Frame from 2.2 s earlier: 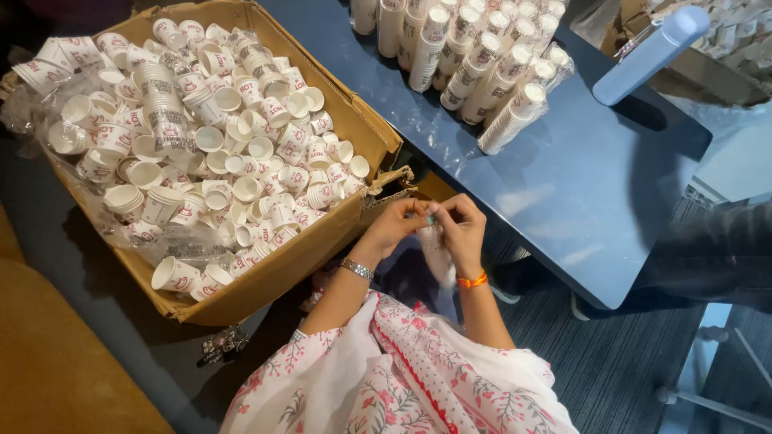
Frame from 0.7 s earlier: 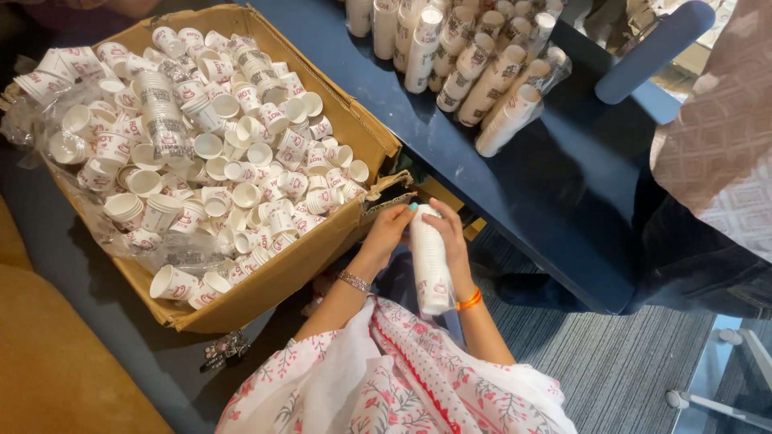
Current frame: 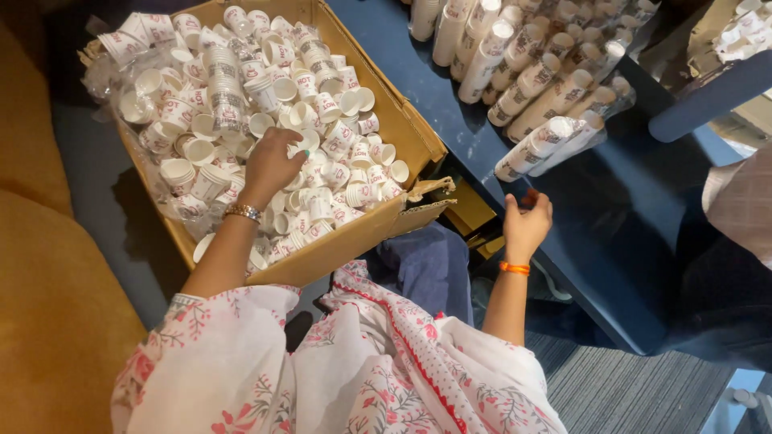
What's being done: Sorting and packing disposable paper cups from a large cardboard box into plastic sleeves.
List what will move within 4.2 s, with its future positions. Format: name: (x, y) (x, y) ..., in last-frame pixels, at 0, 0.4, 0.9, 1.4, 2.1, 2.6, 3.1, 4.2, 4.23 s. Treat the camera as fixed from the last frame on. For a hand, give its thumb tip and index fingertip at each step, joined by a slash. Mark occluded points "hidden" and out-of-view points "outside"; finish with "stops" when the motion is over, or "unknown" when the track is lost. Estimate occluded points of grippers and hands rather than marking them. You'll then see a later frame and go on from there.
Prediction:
tall stack of white paper cups: hidden hidden hidden (292, 151) (263, 151) (279, 155) (289, 158) hidden hidden
left hand: (304, 156)/(299, 141) (310, 183)/(302, 164) (322, 182)/(306, 149) (304, 171)/(286, 127) (288, 147)/(259, 134) (295, 152)/(280, 149) (309, 160)/(297, 142) (301, 166)/(300, 153) (301, 167)/(300, 156)
right hand: (509, 195)/(528, 192) (322, 136)/(322, 119) (333, 157)/(322, 143) (308, 166)/(298, 149) (295, 142)/(286, 133) (320, 184)/(313, 170) (320, 174)/(300, 131) (332, 166)/(334, 149) (331, 166)/(332, 153)

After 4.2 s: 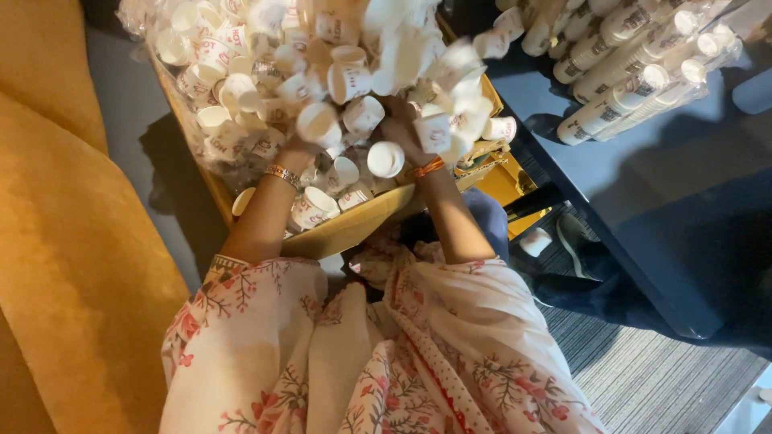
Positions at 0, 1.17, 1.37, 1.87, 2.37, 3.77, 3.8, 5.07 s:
tall stack of white paper cups: hidden hidden hidden (342, 137) (356, 125) (412, 119) (414, 115) (412, 126)
left hand: (349, 113)/(348, 99) (355, 106)/(357, 96) (351, 112)/(357, 107) (350, 104)/(354, 96) (363, 113)/(364, 110) (421, 129)/(419, 92) (424, 127)/(422, 87) (414, 108)/(427, 80)
right hand: (378, 115)/(381, 100) (372, 112)/(383, 85) (366, 129)/(363, 73) (359, 129)/(367, 71) (371, 104)/(380, 105) (454, 79)/(461, 78) (458, 79)/(464, 83) (557, 112)/(568, 86)

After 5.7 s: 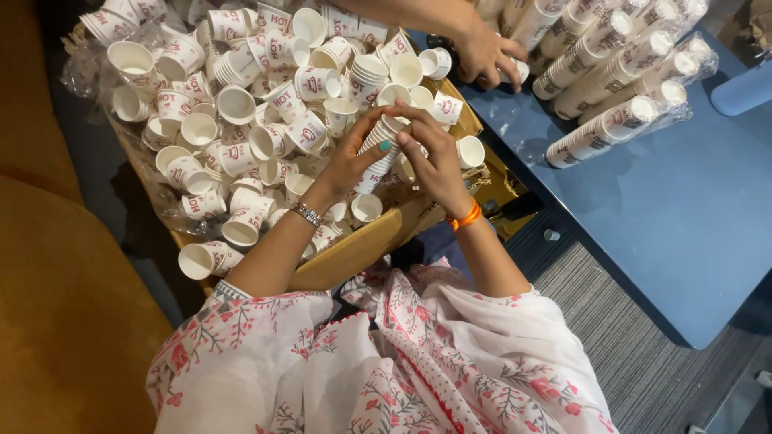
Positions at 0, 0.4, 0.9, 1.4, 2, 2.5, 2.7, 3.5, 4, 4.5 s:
tall stack of white paper cups: (379, 152) (378, 152) (383, 164) (364, 138) (363, 140) (377, 156) (370, 142) (381, 145) (363, 126) (372, 129)
short stack of paper cups: (467, 152) (447, 155) (418, 146) hidden hidden hidden hidden hidden hidden hidden
white paper cup with red print: hidden hidden hidden (427, 109) (412, 110) (407, 127) hidden hidden hidden hidden
left hand: (389, 144)/(390, 108) (388, 138)/(391, 113) (397, 168)/(402, 114) (374, 130)/(379, 91) (373, 128)/(375, 91) (387, 162)/(393, 101) (379, 141)/(379, 95) (390, 154)/(388, 110) (363, 124)/(362, 86) (370, 130)/(375, 97)
right hand: (397, 135)/(400, 142) (442, 157)/(447, 133) (408, 140)/(413, 114) (404, 102)/(421, 70) (425, 100)/(424, 94) (407, 121)/(401, 115) (399, 133)/(400, 93) (410, 110)/(407, 96) (377, 162)/(386, 130) (429, 115)/(424, 102)

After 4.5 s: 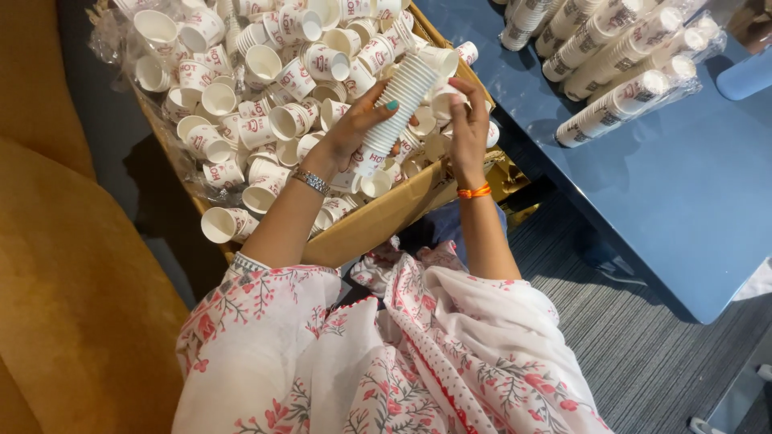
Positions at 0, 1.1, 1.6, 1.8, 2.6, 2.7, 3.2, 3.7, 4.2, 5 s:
tall stack of white paper cups: (396, 108) (400, 123) (416, 146) (424, 146) (655, 142) (654, 142) (616, 144) stops
left hand: (395, 108)/(400, 77) (398, 116)/(406, 91) (412, 145)/(419, 108) (400, 102)/(427, 96) (412, 125)/(421, 95) (411, 124)/(421, 96) (375, 105)/(382, 85) (379, 106)/(377, 90) (223, 107)/(185, 114) (327, 89)/(328, 71)
right hand: (454, 96)/(449, 83) (454, 112)/(460, 92) (443, 149)/(456, 112) (436, 165)/(438, 123) (607, 158)/(644, 152) (603, 157)/(643, 150) (437, 116)/(442, 103) (360, 158)/(362, 146) (350, 157)/(362, 147) (356, 133)/(376, 106)

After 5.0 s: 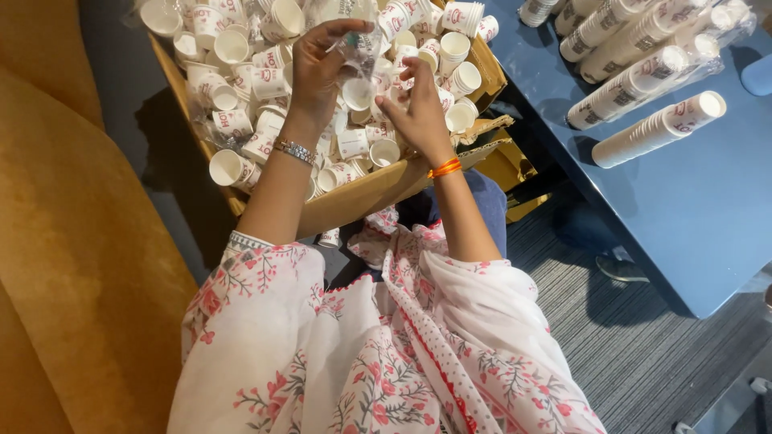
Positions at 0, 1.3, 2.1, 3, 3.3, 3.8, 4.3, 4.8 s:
tall stack of white paper cups: (657, 130) (657, 130) (657, 130) (659, 123) (655, 124) (660, 130) (635, 150) (515, 200)
clear plastic sleeve: (357, 46) (406, 228) (435, 233) (457, 247) (433, 250) (394, 242) (404, 248) (437, 249)
left hand: (356, 43)/(360, 23) (444, 188)/(444, 183) (465, 192)/(470, 186) (460, 204)/(463, 195) (464, 201)/(462, 193) (457, 211)/(453, 205) (450, 199)/(448, 196) (503, 200)/(505, 198)
right hand: (380, 97)/(403, 69) (456, 223)/(441, 195) (508, 181)/(501, 182) (595, 142)/(639, 125) (591, 144)/(630, 127) (592, 146)/(640, 142) (567, 162)/(611, 151) (480, 216)/(499, 194)

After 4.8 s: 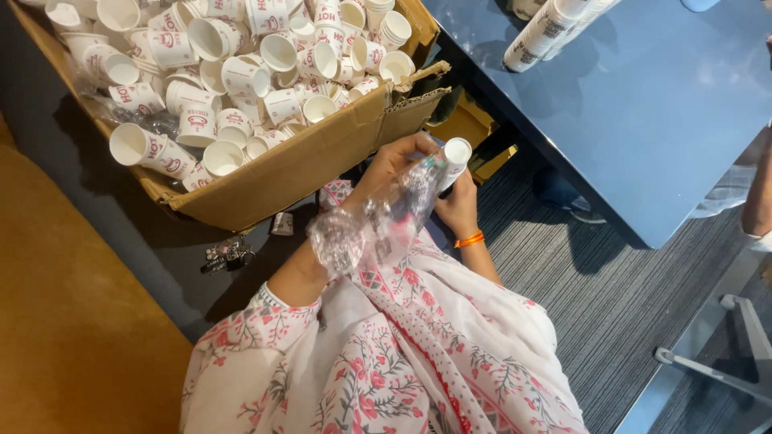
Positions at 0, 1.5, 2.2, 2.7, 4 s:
tall stack of white paper cups: (450, 164) (449, 171) (468, 163) (495, 178) (442, 186)
clear plastic sleeve: (374, 223) (464, 118) (474, 159) (503, 175) (444, 191)
left hand: (433, 164)/(436, 162) (435, 147)/(437, 146) (428, 166)/(425, 166) (428, 161)/(427, 163) (415, 138)/(419, 149)
right hand: (426, 187)/(441, 162) (472, 160)/(466, 175) (458, 183)/(459, 182) (451, 182)/(455, 180) (422, 175)/(444, 144)

